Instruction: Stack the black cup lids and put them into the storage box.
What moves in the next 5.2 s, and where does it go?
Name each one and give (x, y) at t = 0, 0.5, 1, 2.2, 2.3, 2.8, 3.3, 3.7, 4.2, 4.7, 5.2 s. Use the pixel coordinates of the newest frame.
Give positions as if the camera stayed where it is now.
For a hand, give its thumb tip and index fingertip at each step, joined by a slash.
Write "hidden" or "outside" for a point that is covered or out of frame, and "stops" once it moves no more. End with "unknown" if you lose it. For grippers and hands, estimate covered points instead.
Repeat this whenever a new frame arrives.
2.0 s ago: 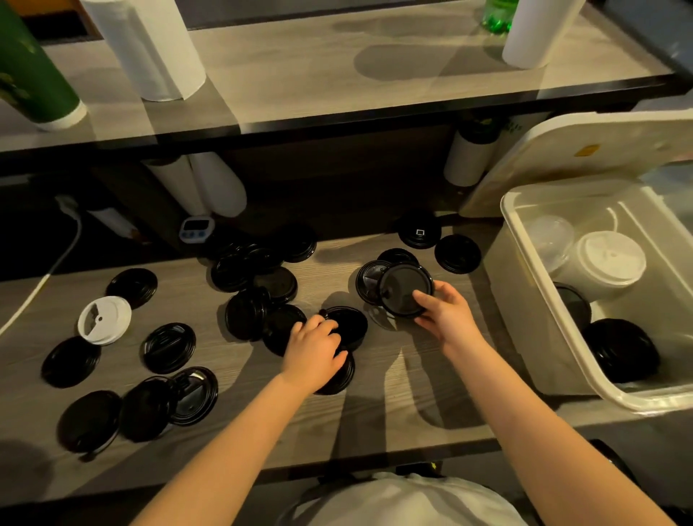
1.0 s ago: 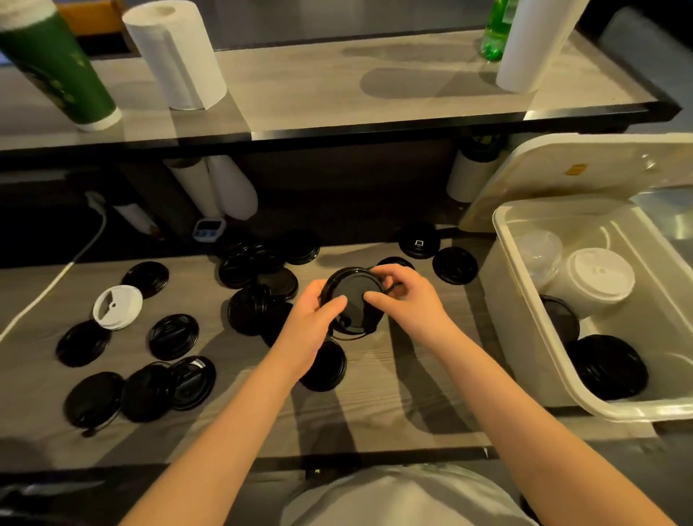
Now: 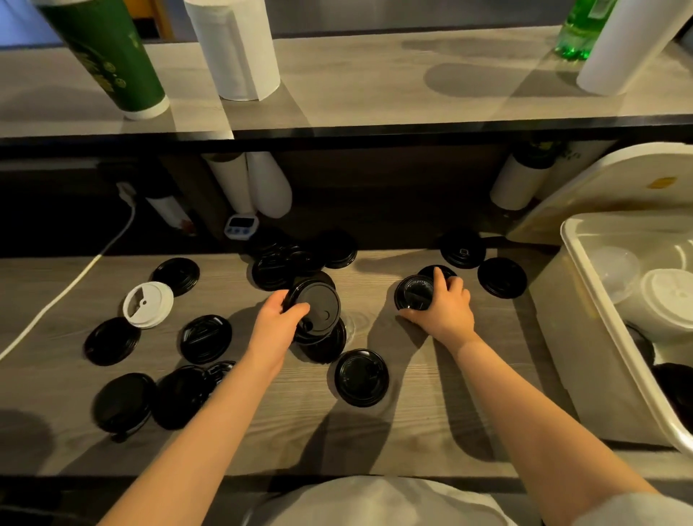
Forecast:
black cup lid: (314, 308) (335, 298) (509, 288) (634, 338) (628, 350) (620, 352) (609, 344) (612, 340) (619, 339) (625, 338) (625, 338)
black cup lid: (415, 294) (422, 292) (625, 301) outside outside (688, 399) stops
left hand: (309, 304)/(309, 291) (333, 290)/(332, 276) (503, 277)/(519, 257) (666, 329)/(653, 315) (660, 336)/(646, 326) (636, 319)/(620, 309) (630, 316)/(613, 292) (625, 310)/(613, 280) (475, 282)/(459, 253) (455, 305)/(441, 263) (449, 301)/(427, 262)
right hand: (401, 310)/(438, 270) (404, 308)/(441, 269) (586, 322)/(639, 265) (674, 403)/(673, 366) (674, 401)/(677, 370) (670, 363)/(642, 328) (620, 350)/(619, 319) (631, 342)/(621, 313) (557, 274)/(542, 252) (488, 299)/(499, 262) (482, 291)/(496, 260)

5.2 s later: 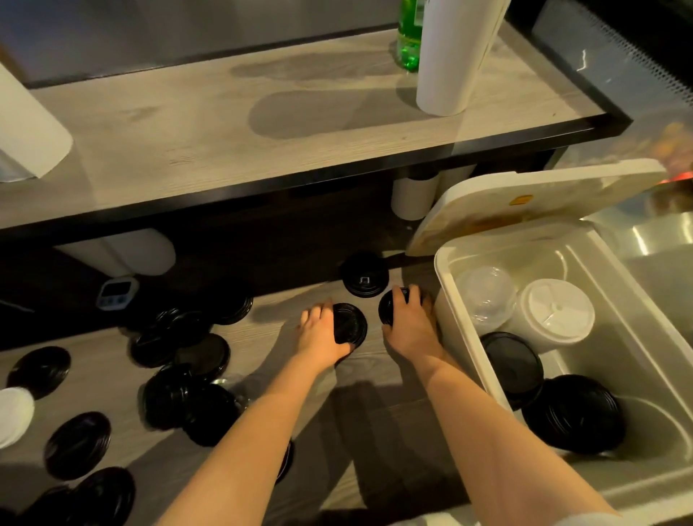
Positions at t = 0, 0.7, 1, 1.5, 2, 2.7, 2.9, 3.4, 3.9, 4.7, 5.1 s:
black cup lid: (345, 325) (324, 341) (317, 363) hidden hidden hidden hidden hidden hidden hidden hidden
black cup lid: (398, 307) (335, 325) (328, 343) (300, 385) (269, 366) (284, 336) (282, 340) (282, 354) hidden hidden hidden
black cup lid: (365, 274) (365, 274) (365, 274) (365, 274) (365, 274) (363, 317) (362, 317) (307, 348) (307, 375) (563, 375) (625, 400)
left hand: (351, 341)/(326, 299) (335, 343)/(309, 304) (307, 348)/(303, 320) (290, 381)/(289, 345) (260, 367)/(255, 341) (273, 334)/(268, 318) (277, 339)/(277, 331) (274, 352)/(285, 341) (290, 370)/(300, 354) (538, 378)/(528, 338) (536, 386)/(510, 369)
right hand: (385, 322)/(396, 285) (315, 336)/(329, 298) (308, 358)/(324, 306) (289, 427)/(291, 337) (341, 344)/(346, 306) (347, 338)/(362, 313) (344, 335)/(360, 312) (283, 383)/(297, 320) (288, 425)/(294, 335) (574, 369)/(570, 325) (621, 396)/(595, 359)

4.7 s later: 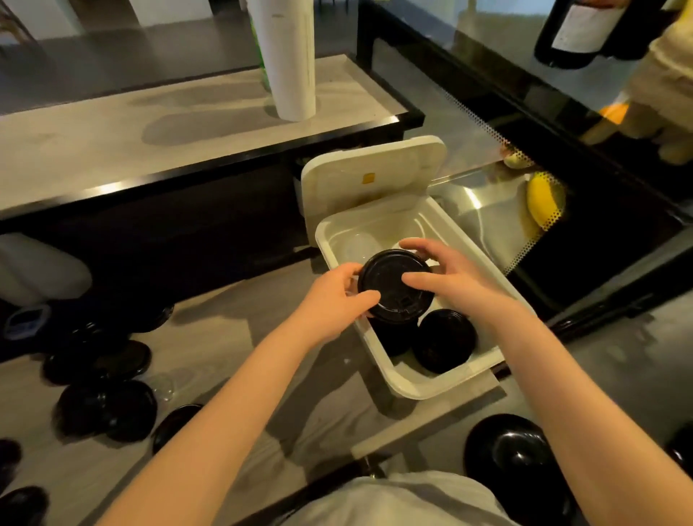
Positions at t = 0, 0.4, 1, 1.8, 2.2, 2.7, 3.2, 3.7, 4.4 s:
black cup lid: (395, 286) (457, 306) (454, 336) (448, 332) (448, 332) (448, 332) (448, 332) hidden hidden
black cup lid: (177, 428) (177, 428) (177, 428) (177, 428) (177, 428) (161, 447) (160, 439) (35, 482) outside
left hand: (378, 291)/(374, 268) (400, 313)/(384, 308) (397, 315)/(381, 312) (365, 279)/(359, 263) (220, 324)/(219, 295) (88, 431)/(93, 401) (93, 457)/(102, 429) (30, 486)/(40, 468) outside
right hand: (399, 278)/(393, 249) (451, 303)/(436, 284) (450, 314)/(432, 303) (403, 276)/(395, 248) (266, 314)/(264, 284) (158, 436)/(171, 395) (143, 477)/(168, 399) outside/(32, 432) outside

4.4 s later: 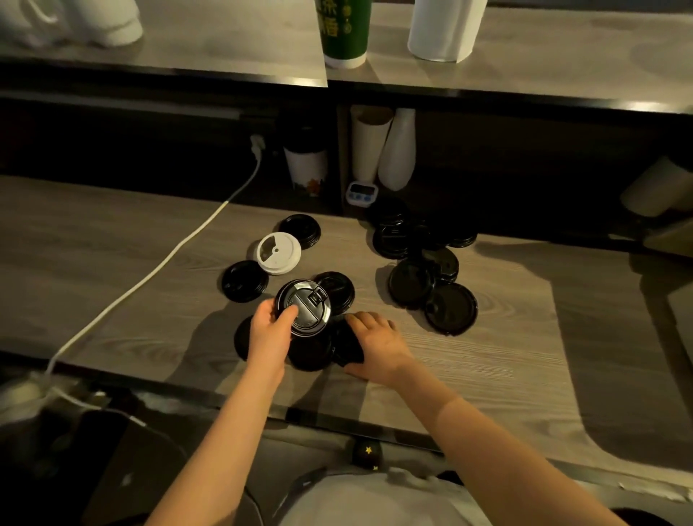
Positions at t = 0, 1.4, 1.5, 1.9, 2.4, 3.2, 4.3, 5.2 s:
black cup lid: (346, 341) (320, 309) (294, 300) (275, 277) (286, 268) hidden hidden hidden
black cup lid: (334, 292) (334, 292) (334, 292) (328, 292) (334, 268) (326, 280) (290, 295) (659, 257)
black cup lid: (311, 348) (311, 348) (311, 348) (311, 348) (311, 348) (311, 348) (359, 335) outside
left hand: (296, 307)/(295, 299) (315, 308)/(311, 294) (292, 298)/(285, 284) (270, 275)/(261, 262) (282, 266)/(276, 256) (319, 279)/(320, 261) (288, 295)/(282, 285) (660, 254)/(662, 228)
right hand: (344, 364)/(345, 312) (363, 333)/(358, 280) (363, 318)/(359, 276) (330, 303)/(331, 260) (322, 282)/(337, 241) (317, 313)/(326, 241) (359, 335)/(364, 308) outside

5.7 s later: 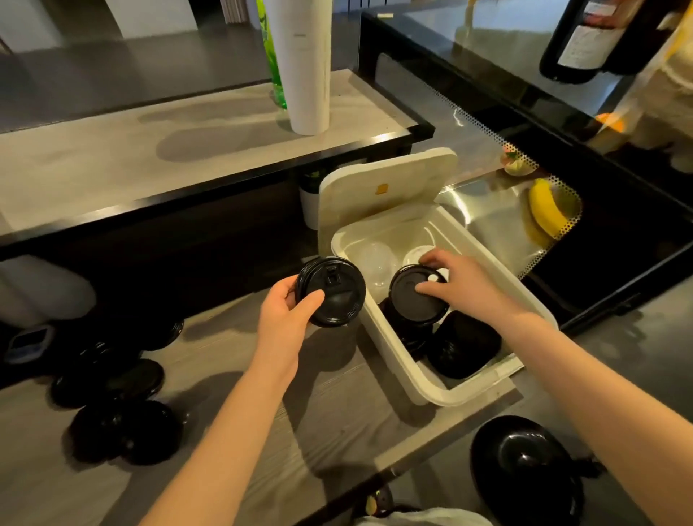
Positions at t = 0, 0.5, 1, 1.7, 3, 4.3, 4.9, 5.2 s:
black cup lid: (330, 291) (349, 290) (367, 283) (468, 288) (472, 343) (438, 361) hidden hidden
black cup lid: (419, 294) (406, 316) (406, 315) (411, 324) (411, 324) (411, 324) hidden hidden
left hand: (323, 292)/(315, 272) (332, 293)/(325, 273) (345, 284)/(338, 265) (442, 295)/(426, 274) (427, 327)/(404, 326) (150, 393)/(142, 365) (96, 452)/(71, 397) (103, 452)/(77, 400)
right hand: (415, 287)/(416, 264) (398, 306)/(390, 286) (398, 302)/(398, 294) (460, 280)/(449, 257) (456, 345)/(446, 311) (207, 375)/(211, 337) (124, 460)/(136, 398) (139, 438)/(154, 407)

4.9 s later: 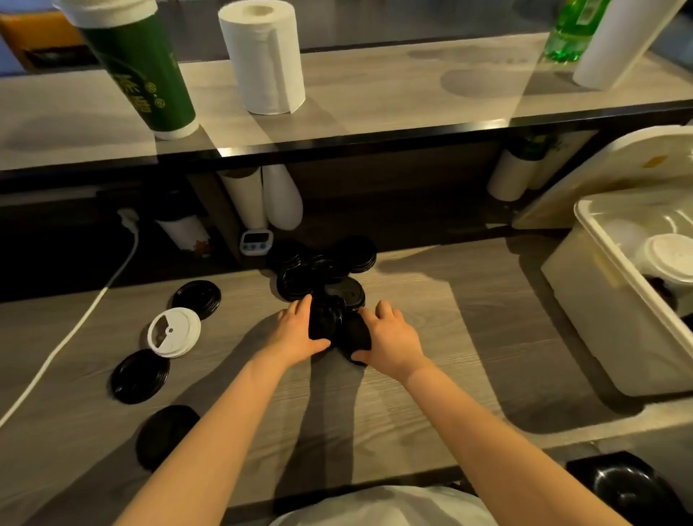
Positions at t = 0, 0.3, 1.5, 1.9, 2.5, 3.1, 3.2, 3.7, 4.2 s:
black cup lid: (357, 335) (362, 342) (324, 321) (270, 318) (263, 310) (257, 321) (260, 324) hidden hidden
black cup lid: (344, 293) (344, 293) hidden (328, 304) (323, 354) stops
black cup lid: (326, 267) (326, 267) (326, 267) (326, 267) (323, 299) (302, 293) (292, 308) (278, 322) (275, 327)
left hand: (329, 340)/(307, 291) (330, 343)/(305, 296) (309, 320)/(311, 294) (259, 320)/(256, 309) (251, 312)/(241, 302) (251, 319)/(239, 312) (255, 317)/(245, 310) (244, 321)/(260, 312) (267, 329)/(261, 312)
right hand: (353, 353)/(360, 307) (363, 340)/(373, 318) (326, 313)/(326, 287) (340, 295)/(337, 281) (314, 314)/(324, 291) (309, 299)/(313, 280) (299, 310)/(299, 290) (285, 321)/(287, 292) (292, 324)/(289, 297)

